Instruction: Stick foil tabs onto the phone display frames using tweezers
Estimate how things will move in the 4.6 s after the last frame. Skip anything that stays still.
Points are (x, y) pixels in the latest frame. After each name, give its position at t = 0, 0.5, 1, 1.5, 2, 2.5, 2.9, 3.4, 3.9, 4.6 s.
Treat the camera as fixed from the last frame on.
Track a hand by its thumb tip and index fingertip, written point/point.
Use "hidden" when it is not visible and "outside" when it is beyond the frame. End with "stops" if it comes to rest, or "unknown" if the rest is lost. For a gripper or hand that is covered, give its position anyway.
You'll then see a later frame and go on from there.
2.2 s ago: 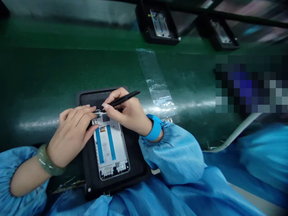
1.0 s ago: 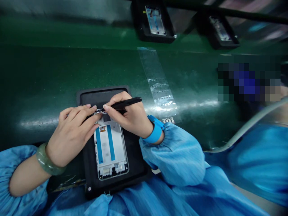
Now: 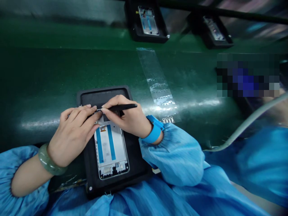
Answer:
black tweezers: (117, 107) (119, 125) (129, 111) (123, 111) (121, 108) (123, 106) (122, 109) (119, 110) (117, 106) (120, 107)
right hand: (103, 110)/(105, 109) (110, 122)/(105, 121) (111, 116)/(113, 110) (108, 113)/(109, 110) (108, 111)/(108, 110) (109, 108)/(111, 106) (106, 112)/(107, 109) (105, 112)/(106, 111) (104, 109)/(105, 108) (104, 111)/(107, 108)

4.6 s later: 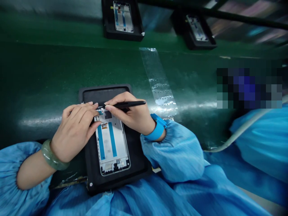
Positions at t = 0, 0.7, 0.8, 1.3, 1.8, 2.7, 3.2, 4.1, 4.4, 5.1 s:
black tweezers: (123, 105) (122, 122) (127, 111) (124, 103) (123, 105) (122, 105) (120, 101) (124, 101) (123, 103) (123, 104)
left hand: (100, 123)/(99, 114) (99, 121)/(98, 115) (99, 121)/(98, 115) (99, 122)/(99, 115) (99, 122)/(99, 114) (98, 121)/(99, 115) (99, 122)/(99, 116) (97, 120)/(96, 112) (98, 118)/(94, 108) (97, 115)/(94, 107)
right hand: (107, 108)/(109, 106) (110, 120)/(106, 118) (109, 115)/(109, 110) (107, 107)/(111, 104) (107, 110)/(109, 106) (106, 110)/(108, 107) (104, 105)/(105, 103) (107, 108)/(109, 104) stops

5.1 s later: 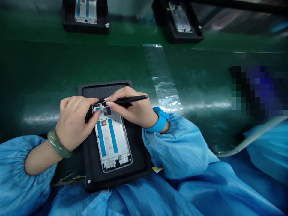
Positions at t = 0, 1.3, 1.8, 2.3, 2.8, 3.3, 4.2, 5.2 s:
black tweezers: (125, 100) (124, 100) (126, 96) (125, 96) (126, 91) (133, 91) hidden (255, 69)
black tray with phone frame: (112, 136) (112, 136) (112, 136) (112, 136) (112, 136) (112, 136) (110, 130) hidden
black tray with phone frame: (86, 10) (86, 10) (86, 10) (86, 10) (86, 10) (86, 10) outside (56, 89)
left hand: (98, 111)/(97, 103) (100, 103)/(96, 105) (100, 113)/(96, 105) (100, 114)/(97, 105) (101, 114)/(97, 103) (102, 114)/(95, 103) (58, 30)/(51, 19) (79, 117)/(78, 112)
right hand: (108, 104)/(110, 102) (108, 102)/(110, 100) (108, 101)/(110, 98) (108, 102)/(110, 99) (106, 100)/(109, 95) (112, 97)/(115, 91) (140, 102)/(130, 98) (260, 41)/(213, 72)

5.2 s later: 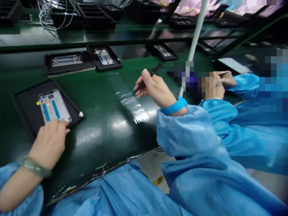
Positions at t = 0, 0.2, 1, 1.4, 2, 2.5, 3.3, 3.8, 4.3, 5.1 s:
black tweezers: (148, 79) (152, 100) (154, 109) (152, 102) (125, 107) (113, 104) (106, 108) (106, 109) (106, 109) (110, 105)
black tray with phone frame: (50, 110) (76, 127) (99, 140) stops
small silver foil tab: hidden hidden (141, 119) (138, 108) (107, 116) (97, 112) (93, 117) (93, 117) (93, 117) hidden
left hand: (69, 129)/(68, 127) (89, 155)/(91, 150) (142, 134)/(142, 124) (140, 129)/(141, 122) (110, 121)/(104, 128) (95, 133)/(93, 124) (93, 132)/(90, 125) (93, 132)/(90, 125) (92, 131)/(90, 125) (92, 131)/(94, 122)
right hand: (140, 70)/(137, 83) (141, 100)/(146, 99) (144, 110)/(148, 107) (144, 99)/(146, 98) (112, 107)/(116, 103) (105, 103)/(107, 102) (94, 112)/(99, 111) (94, 113)/(99, 111) (94, 112)/(99, 111) (97, 108)/(102, 107)

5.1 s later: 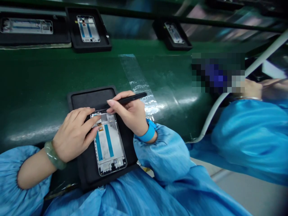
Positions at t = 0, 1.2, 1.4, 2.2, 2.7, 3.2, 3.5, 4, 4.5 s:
black tweezers: (125, 101) (113, 105) (113, 105) (112, 107) (112, 110) (104, 103) (103, 99) (110, 99) (110, 101)
right hand: (108, 102)/(113, 101) (103, 106)/(104, 104) (103, 106)/(103, 105) (101, 107)/(102, 107) (99, 111)/(100, 109) (95, 107)/(95, 106) (94, 104)/(95, 102) (100, 103)/(102, 103) (100, 103)/(102, 104)

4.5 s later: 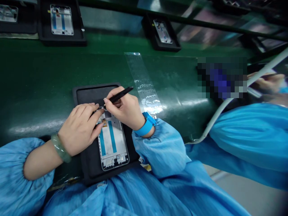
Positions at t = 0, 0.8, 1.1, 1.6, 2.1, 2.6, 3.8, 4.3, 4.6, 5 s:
black tweezers: (116, 98) (119, 98) (121, 98) (113, 99) (107, 101) (106, 98) (118, 96) (210, 111) (206, 108) (195, 109)
black tray with phone frame: (109, 134) (109, 134) (109, 134) (109, 134) (109, 134) (109, 134) (109, 134) (113, 129) (98, 84) (104, 28)
left hand: (102, 123)/(103, 110) (102, 123)/(104, 110) (102, 123)/(103, 110) (101, 123)/(103, 111) (100, 122)/(102, 111) (99, 121)/(101, 110) (101, 124)/(103, 114) (138, 119)/(122, 111) (120, 85)/(115, 78) (103, 49)/(100, 39)
right hand: (106, 100)/(108, 100) (106, 99)/(108, 100) (107, 99)/(109, 100) (105, 101)/(106, 101) (102, 104)/(101, 103) (101, 103)/(100, 102) (107, 99)/(110, 99) (175, 101)/(180, 99) (185, 99)/(189, 99) (173, 103)/(177, 101)

